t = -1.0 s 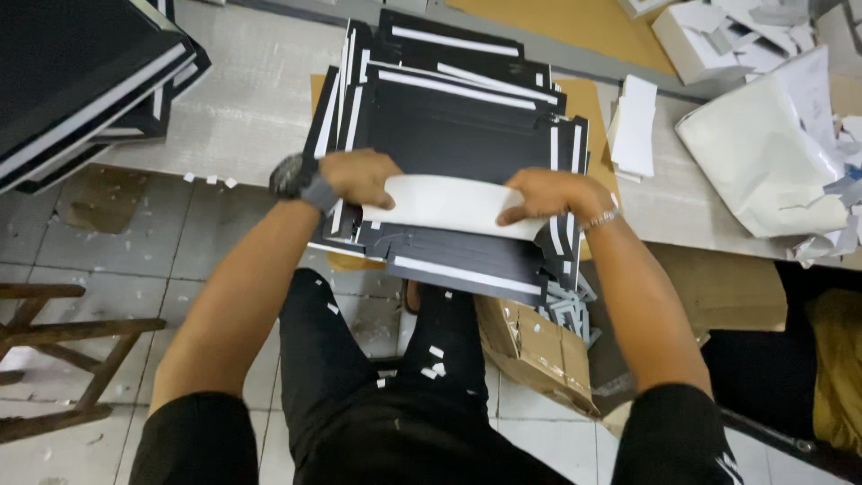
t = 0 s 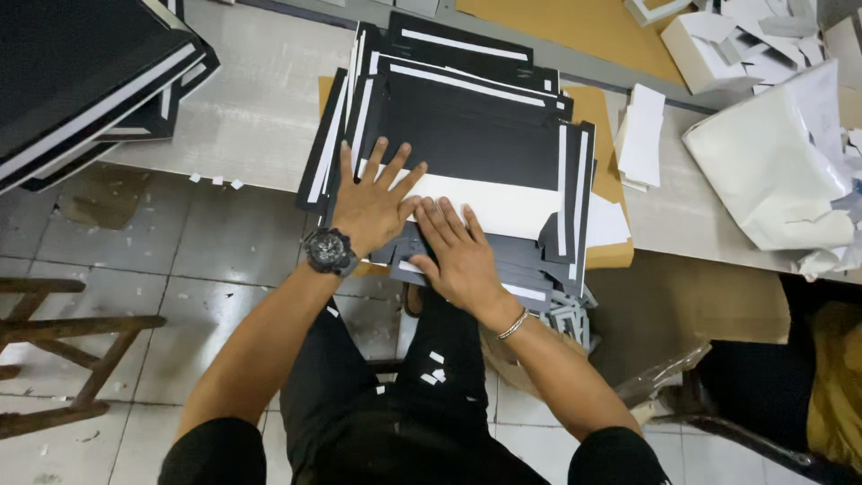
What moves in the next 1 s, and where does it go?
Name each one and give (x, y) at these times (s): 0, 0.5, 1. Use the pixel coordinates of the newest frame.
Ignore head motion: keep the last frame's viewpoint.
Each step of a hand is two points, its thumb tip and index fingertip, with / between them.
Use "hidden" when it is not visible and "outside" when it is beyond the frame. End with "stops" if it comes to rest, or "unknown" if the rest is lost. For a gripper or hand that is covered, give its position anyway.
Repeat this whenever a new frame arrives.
left hand: (418, 199)/(423, 168) (415, 203)/(417, 169) (398, 206)/(395, 163)
right hand: (408, 259)/(416, 208) (501, 262)/(504, 224) (428, 263)/(446, 212)

